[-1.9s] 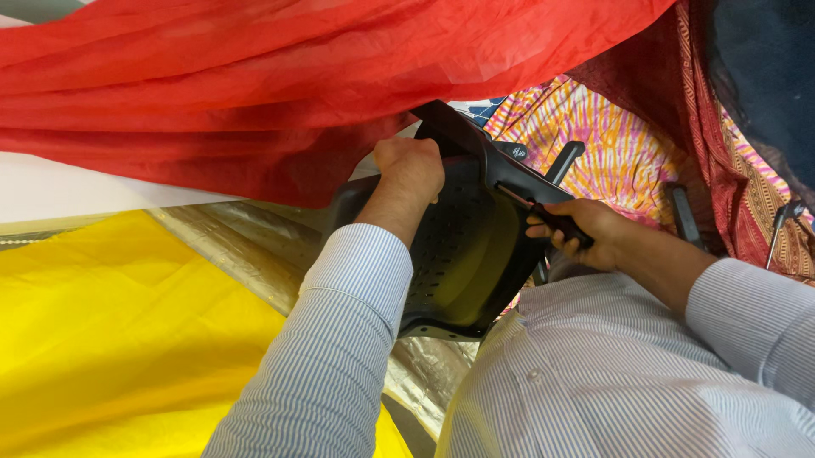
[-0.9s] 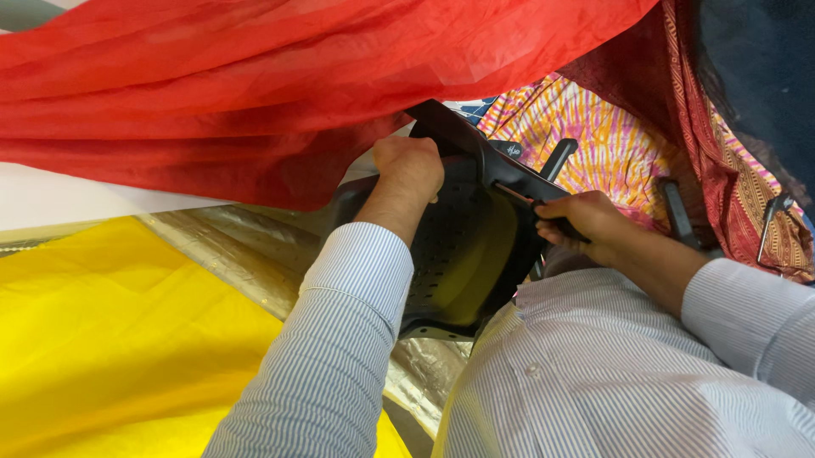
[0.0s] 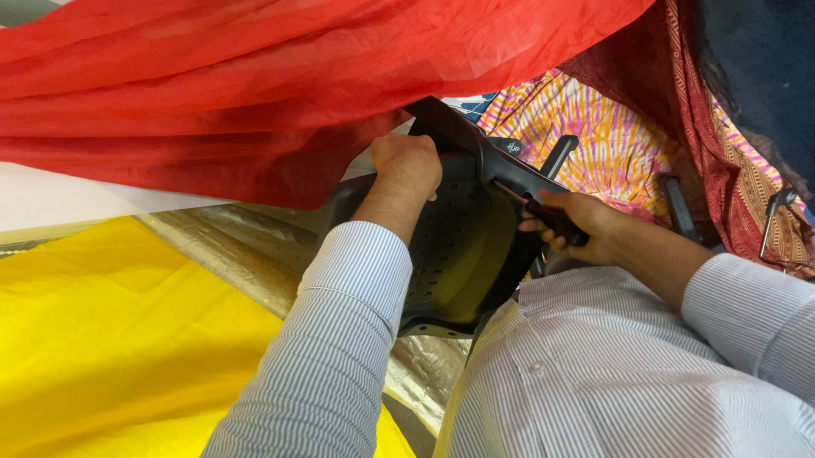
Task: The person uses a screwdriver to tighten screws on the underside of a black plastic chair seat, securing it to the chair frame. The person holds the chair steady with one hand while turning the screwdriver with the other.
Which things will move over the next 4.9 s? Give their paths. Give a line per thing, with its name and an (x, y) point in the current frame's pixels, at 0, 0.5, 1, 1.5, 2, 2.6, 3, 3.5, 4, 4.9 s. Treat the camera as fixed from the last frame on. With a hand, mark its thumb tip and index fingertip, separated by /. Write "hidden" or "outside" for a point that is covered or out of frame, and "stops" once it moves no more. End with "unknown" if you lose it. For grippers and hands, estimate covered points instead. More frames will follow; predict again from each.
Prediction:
black plastic office chair: (458, 229) (457, 229) (458, 229) (425, 239) (411, 245) (370, 267) (377, 246) stops
black-handled screwdriver: (540, 211) (547, 211) (480, 146) (448, 168) (442, 147) (312, 172) (295, 138) (285, 122) (305, 109) (476, 210)
left hand: (430, 199)/(417, 171) (431, 199)/(415, 168) (431, 195)/(419, 167) (421, 205)/(403, 171) (351, 331)/(324, 324) (338, 241)/(307, 238) (355, 295)/(330, 288) (414, 309)/(387, 301) (415, 300)/(402, 296) (421, 298)/(408, 294)
right hand: (545, 194)/(530, 216) (555, 203)/(540, 214) (477, 192)/(467, 138) (442, 214)/(441, 187) (439, 195)/(436, 171) (344, 217)/(270, 173) (336, 184)/(292, 156) (324, 175)/(296, 149) (321, 144)/(307, 121) (463, 239)/(477, 217)

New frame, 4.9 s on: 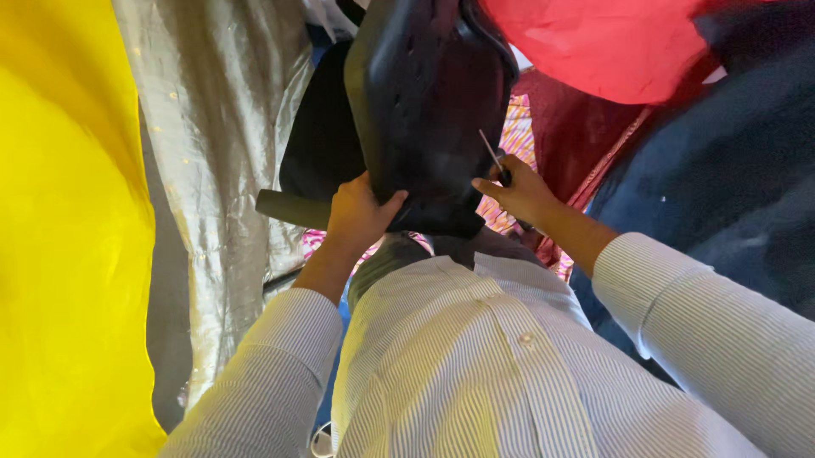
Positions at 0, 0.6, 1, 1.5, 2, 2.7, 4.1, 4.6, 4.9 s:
black plastic office chair: (401, 114) (404, 130) (410, 130) (407, 145) (411, 146) (409, 130) (408, 113) (405, 148) (406, 152)
black-handled screwdriver: (503, 173) (463, 200) (471, 210) (470, 220) (472, 229) (470, 213) (483, 217) (472, 230) (473, 226)
right hand: (472, 183)/(492, 178) (433, 220)/(457, 215) (453, 215)/(469, 209) (476, 244)/(466, 215) (477, 245)/(474, 221) (480, 221)/(474, 212) (495, 206)/(480, 212) (482, 251)/(481, 227) (487, 242)/(483, 226)

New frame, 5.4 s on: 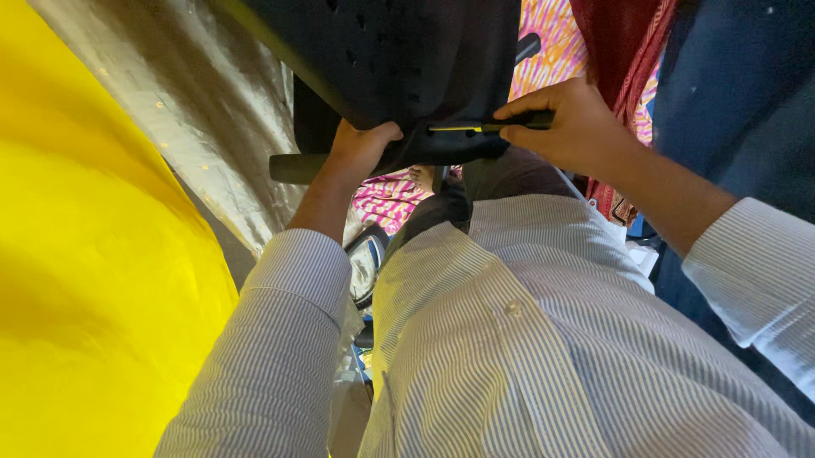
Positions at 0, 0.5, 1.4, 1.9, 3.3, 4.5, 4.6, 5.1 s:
black plastic office chair: (401, 66) (397, 66) (393, 63) (389, 40) (378, 14) (379, 10) (376, 11) (368, 15)
black-handled screwdriver: (494, 126) (486, 128) (481, 119) (469, 122) (463, 124) (469, 112) (475, 111) (450, 127)
left hand: (396, 133)/(393, 118) (391, 133)/(386, 113) (390, 135)/(386, 121) (391, 128)/(383, 109) (387, 124)/(375, 105) (394, 134)/(377, 120) stops
right hand: (507, 136)/(499, 118) (503, 145)/(494, 120) (498, 81)/(482, 108) (475, 115)/(473, 115) (482, 140)/(472, 122) (465, 80)/(449, 89) (489, 72)/(470, 86) (465, 141)/(444, 122)

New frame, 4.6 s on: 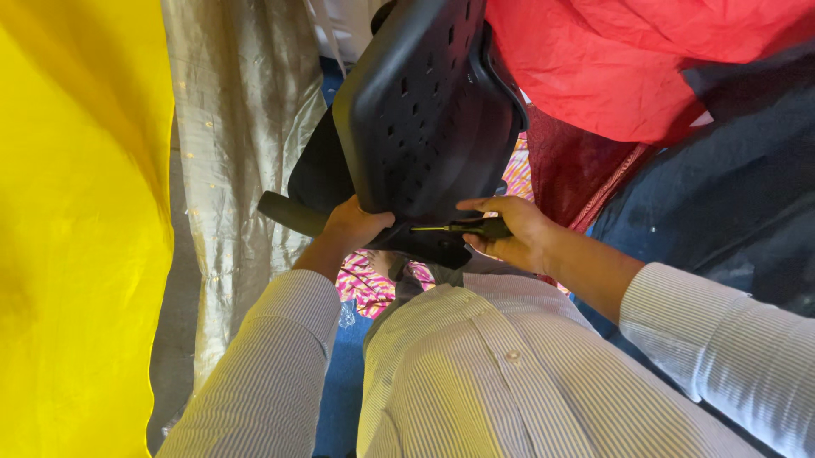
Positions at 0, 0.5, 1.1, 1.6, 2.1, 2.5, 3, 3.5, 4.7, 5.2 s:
black plastic office chair: (407, 130) (401, 130) (404, 136) (416, 137) (415, 132) (411, 139) (411, 148) (411, 138) stops
black-handled screwdriver: (462, 226) (444, 233) (468, 235) (456, 238) (458, 245) (460, 247) (449, 249) (458, 251) (449, 245) (454, 260)
right hand: (481, 204)/(463, 208) (453, 247)/(440, 227) (482, 227)/(471, 220) (466, 249)/(460, 224) (467, 239)/(456, 223) (460, 235)/(452, 232) (454, 254)/(435, 240) (463, 242)/(444, 233) (456, 256)/(443, 238) (451, 242)/(441, 254)

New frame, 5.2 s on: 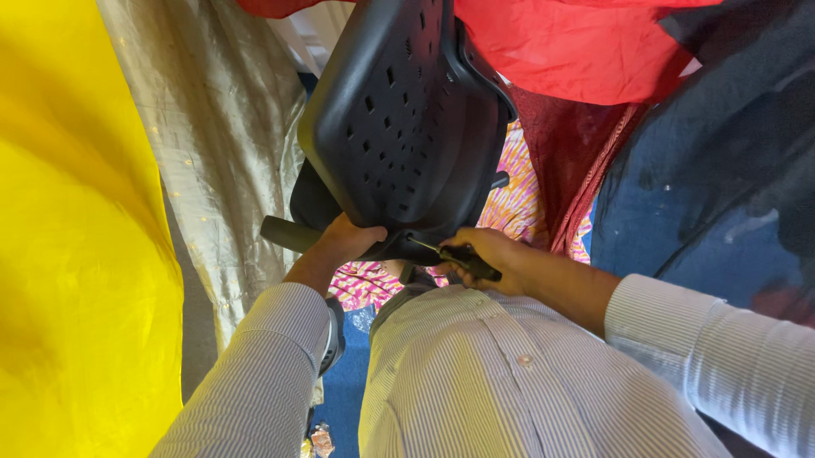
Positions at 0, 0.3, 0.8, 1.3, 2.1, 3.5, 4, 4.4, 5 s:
black-handled screwdriver: (453, 257) (448, 256) (441, 259) (445, 258) (446, 247) (439, 243) (453, 251) (447, 235) (432, 244)
left hand: (383, 235)/(376, 222) (379, 235)/(371, 220) (371, 236)/(368, 221) (386, 234)/(364, 211) (393, 242)/(362, 212) (393, 242)/(364, 212) (396, 241)/(356, 216) (394, 242)/(366, 213) (394, 239)/(362, 210)
right hand: (448, 239)/(440, 252) (447, 251)/(432, 241) (434, 262)/(430, 243) (443, 256)/(426, 240) (448, 251)/(432, 227) (455, 263)/(426, 231) (466, 242)/(449, 259) (451, 244)/(447, 226) (456, 259)/(433, 242)

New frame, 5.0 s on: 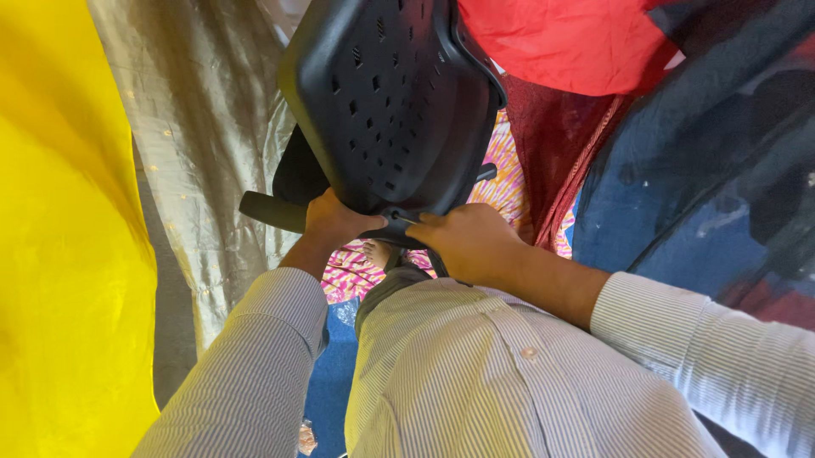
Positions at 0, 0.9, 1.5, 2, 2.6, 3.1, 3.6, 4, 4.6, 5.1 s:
black plastic office chair: (386, 108) (389, 109) (390, 113) (392, 111) (389, 114) (382, 119) stops
black-handled screwdriver: (422, 229) (423, 228) (436, 229) (437, 234) (442, 221) (432, 234) (426, 241) (430, 239) (425, 234) (419, 232)
right hand: (445, 245)/(422, 227) (441, 262)/(416, 249) (450, 242)/(440, 225) (442, 234)/(433, 225) (467, 209)/(450, 206) (424, 247)/(414, 223) (438, 259)/(427, 234) (450, 226)/(434, 234) (435, 226)/(423, 219) (441, 270)/(407, 258)

